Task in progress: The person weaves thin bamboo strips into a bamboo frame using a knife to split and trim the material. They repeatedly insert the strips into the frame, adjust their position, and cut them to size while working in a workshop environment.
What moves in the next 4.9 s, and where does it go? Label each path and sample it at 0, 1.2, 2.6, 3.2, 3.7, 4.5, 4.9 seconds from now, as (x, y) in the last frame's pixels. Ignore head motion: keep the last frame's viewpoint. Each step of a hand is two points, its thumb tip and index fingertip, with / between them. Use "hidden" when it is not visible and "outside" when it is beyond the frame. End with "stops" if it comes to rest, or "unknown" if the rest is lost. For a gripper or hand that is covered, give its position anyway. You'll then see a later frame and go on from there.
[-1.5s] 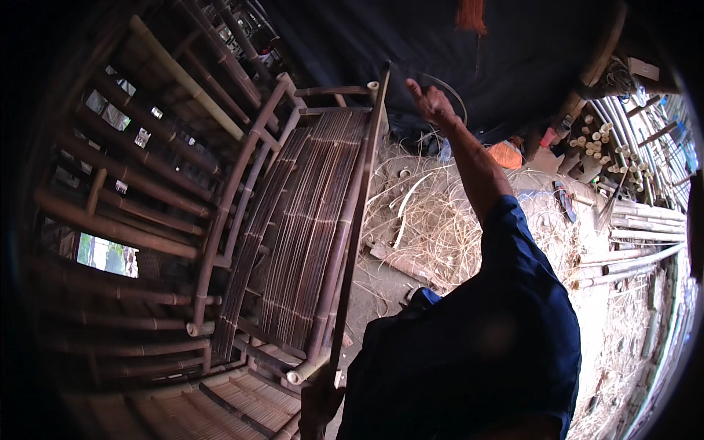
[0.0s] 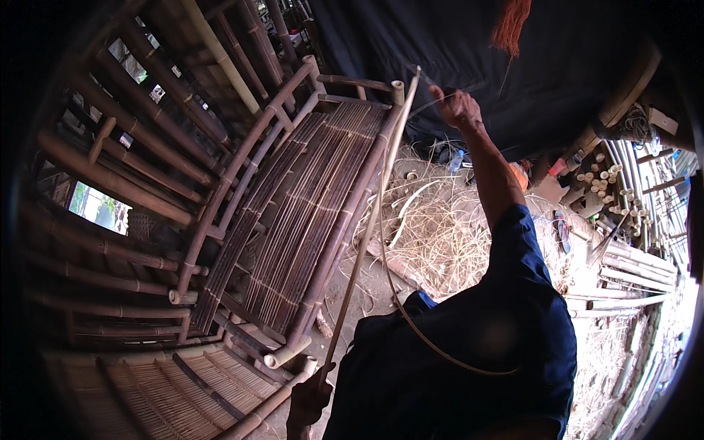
long thin bamboo strip: (367, 231) (370, 238) (335, 254) (340, 254) (357, 231) (334, 229) (334, 238)
long-bladed knife: (433, 91) (426, 89) (342, 241) (349, 208) (393, 137) (342, 209) (343, 205)
left hand: (325, 385)/(320, 368) (316, 379)/(308, 358) (345, 279)/(342, 265) (347, 320)/(335, 291) (341, 373)/(330, 347) (335, 280)/(336, 274) (333, 324)/(329, 307)
right hand: (438, 85)/(452, 100) (426, 93)/(438, 106) (351, 249)/(361, 241) (359, 222)/(377, 218) (392, 138)/(396, 156) (349, 222)/(368, 216) (357, 210)/(381, 205)

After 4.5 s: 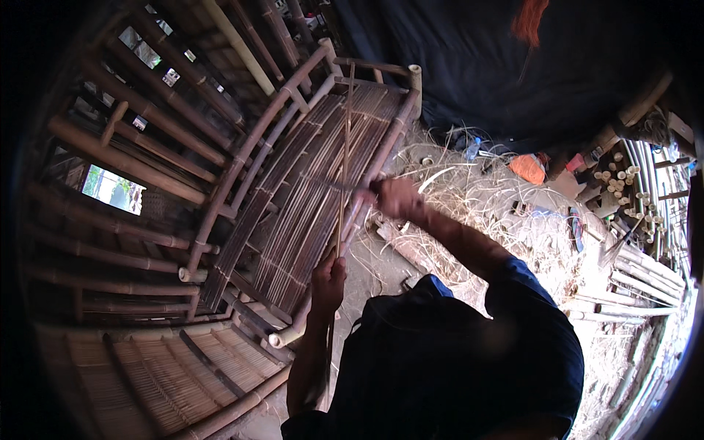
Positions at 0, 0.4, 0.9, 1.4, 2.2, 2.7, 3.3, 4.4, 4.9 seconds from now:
long thin bamboo strip: (342, 209) (342, 219) (366, 233) (369, 249) (353, 228) (360, 225) (382, 217) (359, 204) (382, 226)
long-bladed knife: (352, 189) (353, 185) (446, 110) (397, 201) (351, 247) (381, 175) (416, 131) (383, 156) (435, 117)
left hand: (340, 260)/(342, 255) (336, 305)/(333, 287) (332, 324)/(338, 313) (337, 289)/(338, 283) (364, 258)/(363, 255) (352, 309)/(344, 280) (339, 344)/(331, 325) (335, 291)/(334, 276) (334, 322)/(338, 309)
right hand: (358, 203)/(379, 198) (367, 191)/(392, 188) (444, 136)/(452, 125) (387, 217)/(386, 222) (365, 252)/(379, 245) (387, 196)/(401, 195) (406, 142)/(401, 158) (390, 174)/(411, 165) (444, 139)/(449, 129)

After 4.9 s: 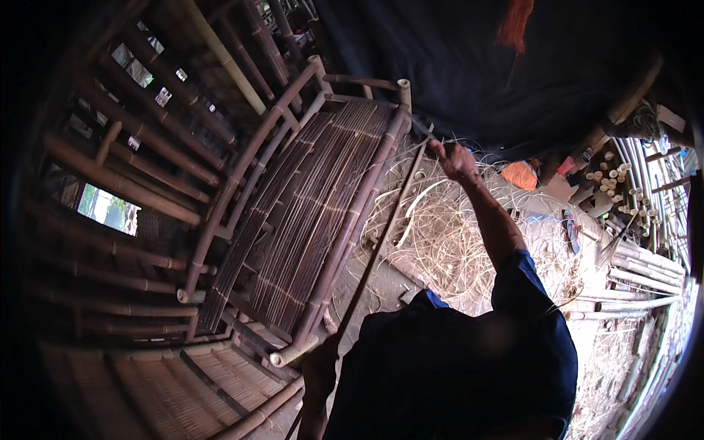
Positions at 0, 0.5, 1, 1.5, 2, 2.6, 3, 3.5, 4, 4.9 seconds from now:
long thin bamboo strip: (380, 244) (389, 267) (387, 239) (366, 258) (371, 249) (373, 223) (366, 243) (389, 256) (407, 230) (392, 270)
long-bladed knife: (427, 134) (412, 242) (415, 162) (358, 273) (372, 213) (381, 179) (381, 191) (418, 157) (424, 238) (375, 292)
left hand: (336, 341)/(339, 327) (377, 285)/(381, 293) (346, 348)/(349, 354) (368, 282)/(370, 289) (350, 339)/(350, 327) (371, 268)/(368, 253) (361, 279)/(366, 271) (352, 358)/(358, 350) (388, 292)/(393, 296) (395, 301)/(393, 311)
right hand: (437, 155)/(442, 145) (397, 253)/(395, 263) (413, 169)/(423, 178) (371, 282)/(384, 270) (388, 228)/(406, 225) (375, 194)/(374, 207) (389, 202)/(396, 200) (444, 165)/(451, 165) (417, 260)/(418, 259) (399, 291)/(404, 289)

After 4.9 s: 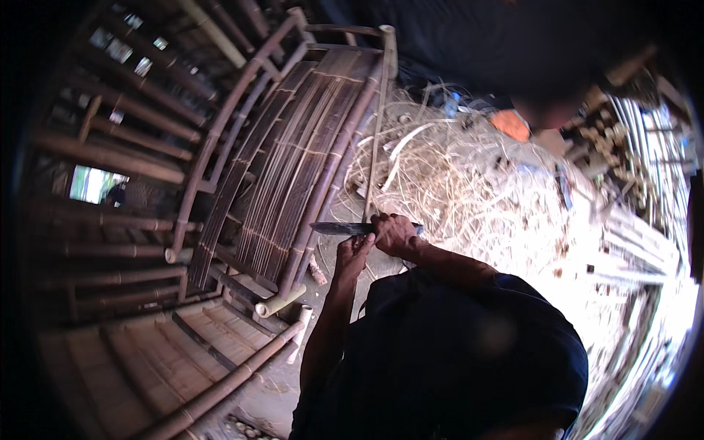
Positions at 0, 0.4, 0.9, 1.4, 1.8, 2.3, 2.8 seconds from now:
long thin bamboo strip: (367, 203) (361, 232) (398, 171) (387, 105) (400, 122) (408, 136) (385, 141)
long-bladed knife: (352, 229) (370, 185) (445, 66) (392, 71) (415, 69) (468, 53) (394, 121)
left hand: (372, 236)/(369, 247) (354, 302)/(355, 293) (338, 322)/(338, 307) (379, 168)/(380, 157) (378, 181)/(382, 175) (352, 226)/(351, 219) (363, 212)/(356, 207)
right hand: (378, 227)/(383, 225) (401, 185)/(407, 187) (460, 85)/(463, 94) (394, 86)/(387, 98) (432, 90)/(440, 92) (478, 71)/(484, 77) (415, 126)/(422, 131)

